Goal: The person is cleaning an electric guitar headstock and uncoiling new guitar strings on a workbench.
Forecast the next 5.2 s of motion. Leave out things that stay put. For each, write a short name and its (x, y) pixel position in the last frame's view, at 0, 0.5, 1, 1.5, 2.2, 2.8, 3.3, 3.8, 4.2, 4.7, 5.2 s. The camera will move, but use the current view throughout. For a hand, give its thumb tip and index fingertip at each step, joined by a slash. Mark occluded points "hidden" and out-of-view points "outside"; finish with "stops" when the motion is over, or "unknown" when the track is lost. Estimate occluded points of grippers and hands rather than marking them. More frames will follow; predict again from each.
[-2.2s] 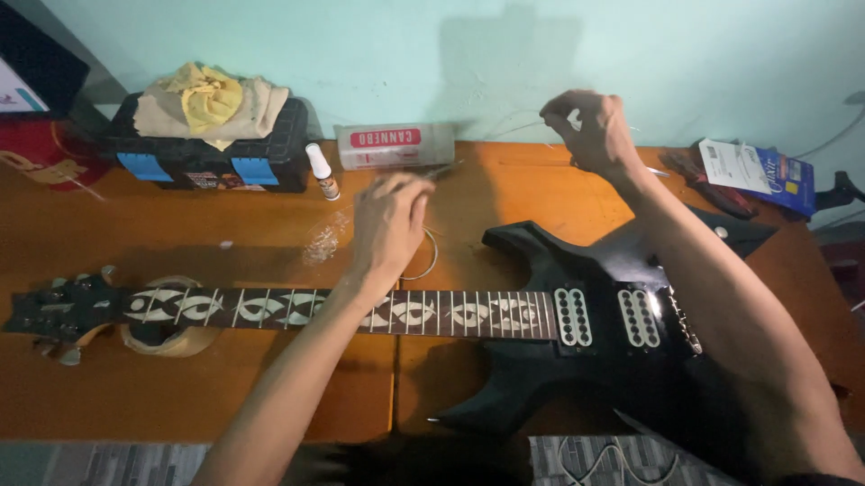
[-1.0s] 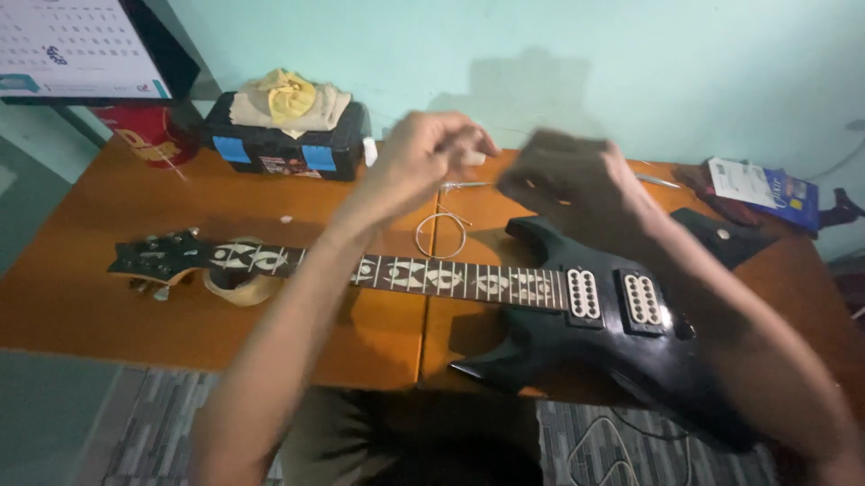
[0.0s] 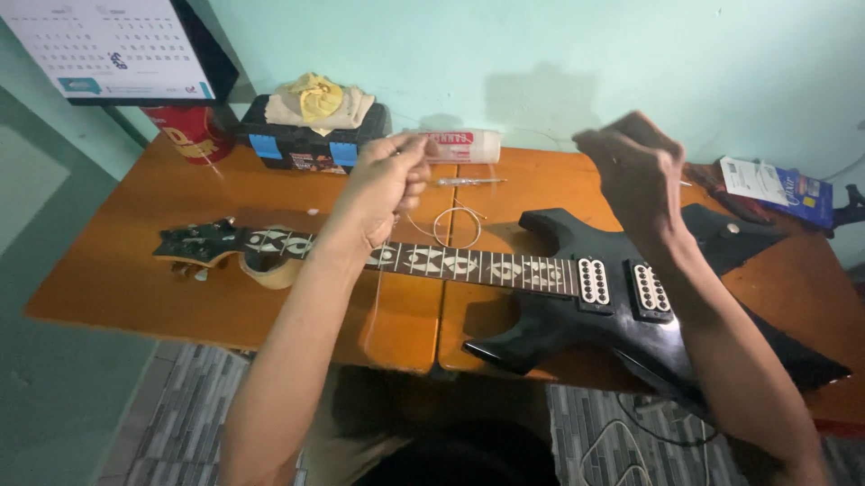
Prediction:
thin metal guitar string: (466, 146) (487, 185) (505, 196) (498, 199) (497, 201) (459, 185) (470, 196) (488, 196) (479, 188) (478, 197) (487, 194)
left hand: (423, 140)/(442, 150) (506, 175)/(516, 198) (477, 170)/(489, 182) (483, 184)/(497, 208) (473, 181)/(485, 214) (398, 144)/(431, 163) (438, 172)/(459, 194) (439, 177)/(460, 196) (435, 188)/(456, 209) (444, 214)/(451, 227) (451, 208)/(464, 211)
right hand: (586, 138)/(581, 139) (496, 232)/(490, 241) (507, 185)/(490, 166) (524, 164)/(505, 178) (529, 165)/(506, 179) (450, 296)/(462, 337) (565, 219)/(560, 223) (612, 167)/(507, 150) (512, 215)/(571, 165) (531, 189)/(544, 152) (548, 174)/(582, 177)

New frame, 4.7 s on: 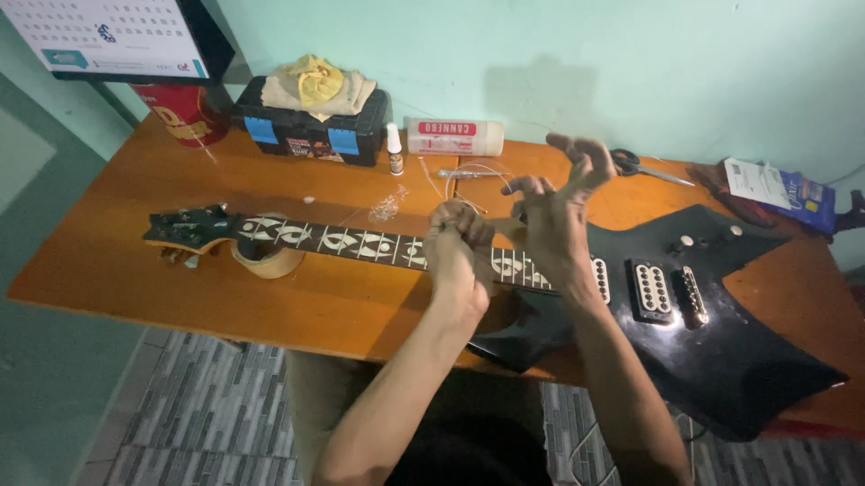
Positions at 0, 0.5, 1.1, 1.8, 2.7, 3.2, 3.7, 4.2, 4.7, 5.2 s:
thin metal guitar string: (481, 192) (491, 189) (492, 195) (471, 183) (527, 226) (496, 199) (467, 184) (500, 209) (536, 247) (499, 199)
left hand: (446, 208)/(453, 222) (454, 202)/(467, 207) (452, 190)/(476, 201) (429, 188)/(449, 194) (505, 208)/(518, 236) (461, 192)/(485, 203) (423, 193)/(447, 202) (453, 204)/(471, 219) (507, 222)/(521, 247) (463, 190)/(485, 210)
right hand: (536, 185)/(551, 147) (556, 171)/(591, 175) (535, 206)/(509, 204) (502, 254)/(517, 198) (551, 253)/(560, 207) (660, 210)/(597, 188) (499, 272)/(498, 255) (553, 182)/(654, 157) (528, 199)/(528, 176) (516, 226)/(522, 214)

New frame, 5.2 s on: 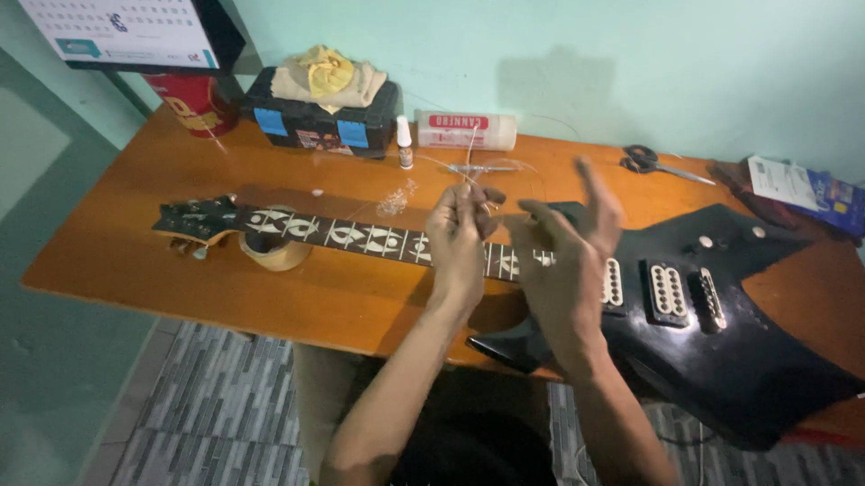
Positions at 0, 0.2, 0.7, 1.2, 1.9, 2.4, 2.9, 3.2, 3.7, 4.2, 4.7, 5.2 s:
thin metal guitar string: (503, 194) (498, 192) (474, 187) (494, 198) (487, 190) (514, 220) (494, 197) (492, 194) (486, 206) (484, 199) (495, 204) (486, 219)
left hand: (467, 185)/(488, 206) (454, 193)/(469, 208) (435, 198)/(451, 202) (456, 193)/(476, 202) (443, 190)/(468, 196) (481, 189)/(497, 209) (453, 192)/(475, 206) (443, 200)/(469, 201) (452, 211)/(469, 215) (437, 205)/(457, 222) (462, 215)/(483, 237) (452, 207)/(475, 206)
right hand: (520, 223)/(526, 211) (498, 218)/(496, 220) (543, 185)/(530, 184) (512, 215)/(496, 202) (536, 194)/(525, 175) (489, 230)/(503, 221) (496, 216)/(494, 220) (556, 192)/(542, 195) (535, 195)/(513, 171) (562, 206)/(599, 175) (513, 199)/(525, 163) (513, 226)/(498, 236)

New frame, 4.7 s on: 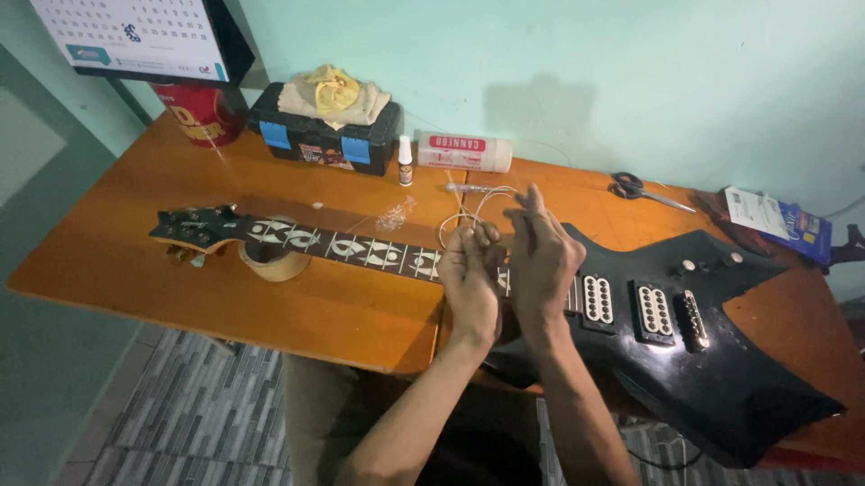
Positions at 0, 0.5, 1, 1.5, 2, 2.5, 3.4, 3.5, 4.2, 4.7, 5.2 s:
thin metal guitar string: (500, 220) (491, 234) (504, 244) (508, 240) (508, 258) (507, 258) (511, 259) (507, 261) (505, 253) (513, 258) (509, 260)
left hand: (468, 230)/(488, 251) (459, 221)/(481, 222) (481, 227)/(499, 242) (478, 227)/(498, 228) (505, 245)/(511, 234) (498, 238)/(504, 258) (498, 257)/(512, 251) (491, 261)/(501, 268) (505, 262)/(508, 237) (485, 266)/(517, 255) (490, 260)/(498, 209)
right hand: (516, 216)/(529, 183) (515, 242)/(502, 252) (539, 216)/(527, 226) (569, 210)/(566, 208) (529, 250)/(505, 249) (518, 258)/(506, 258) (510, 246)/(496, 253) (501, 257)/(493, 259) (520, 245)/(506, 245) (526, 252)/(512, 261) (532, 235)/(529, 238)

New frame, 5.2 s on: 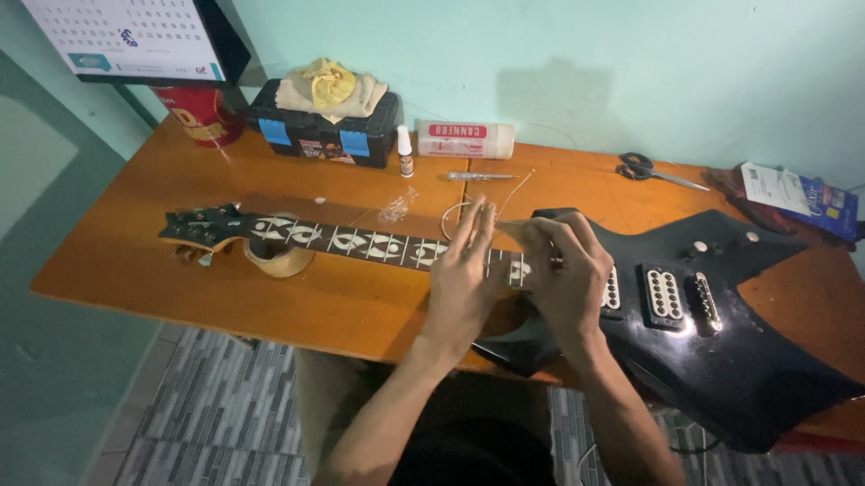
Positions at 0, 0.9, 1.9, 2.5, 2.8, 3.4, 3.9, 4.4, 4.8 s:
thin metal guitar string: (508, 248) (506, 255) (520, 279) (518, 277) (505, 252) (507, 262) (512, 237) (513, 209) (466, 220)
left hand: (489, 249)/(494, 196) (501, 247)/(508, 249) (494, 259)/(503, 266) (495, 276)/(515, 258) (507, 256)/(498, 265) (531, 289)/(534, 285) (476, 203)/(490, 210) (486, 219)/(491, 212) (455, 199)/(456, 211)
right hand: (531, 222)/(528, 225) (531, 243)/(520, 254) (520, 252)/(512, 243) (533, 247)/(509, 239) (535, 236)/(508, 230) (528, 233)/(502, 239) (530, 242)/(540, 195) (541, 223)/(540, 207) (579, 198)/(583, 184)

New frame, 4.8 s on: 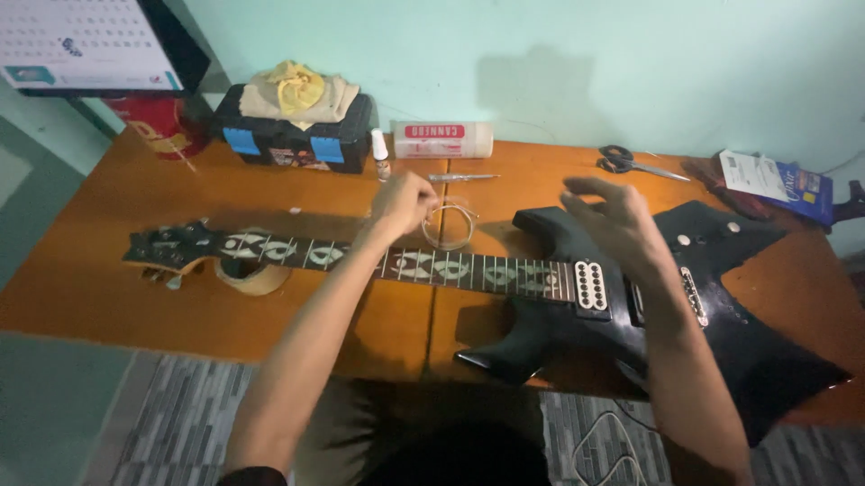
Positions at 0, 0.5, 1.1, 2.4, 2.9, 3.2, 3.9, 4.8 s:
thin metal guitar string: (449, 224) (426, 209) hidden (418, 224) (418, 224) (418, 224) hidden hidden
thin metal guitar string: hidden (621, 208) (631, 33) (516, 128) (469, 174) (476, 190) (503, 181) (495, 206)
left hand: (436, 203)/(438, 215) (446, 211)/(444, 214) (537, 118)/(497, 15) (474, 155)/(486, 178) (425, 136)/(427, 154) (463, 140)/(469, 164) (467, 165)/(485, 186) (487, 184)/(493, 208)
right hand: (562, 199)/(565, 183) (615, 210)/(624, 206) (752, 7)/(709, 16) (563, 120)/(555, 114) (744, 115)/(737, 97) (544, 277)/(534, 291) (526, 155)/(522, 141) (501, 196)/(505, 206)

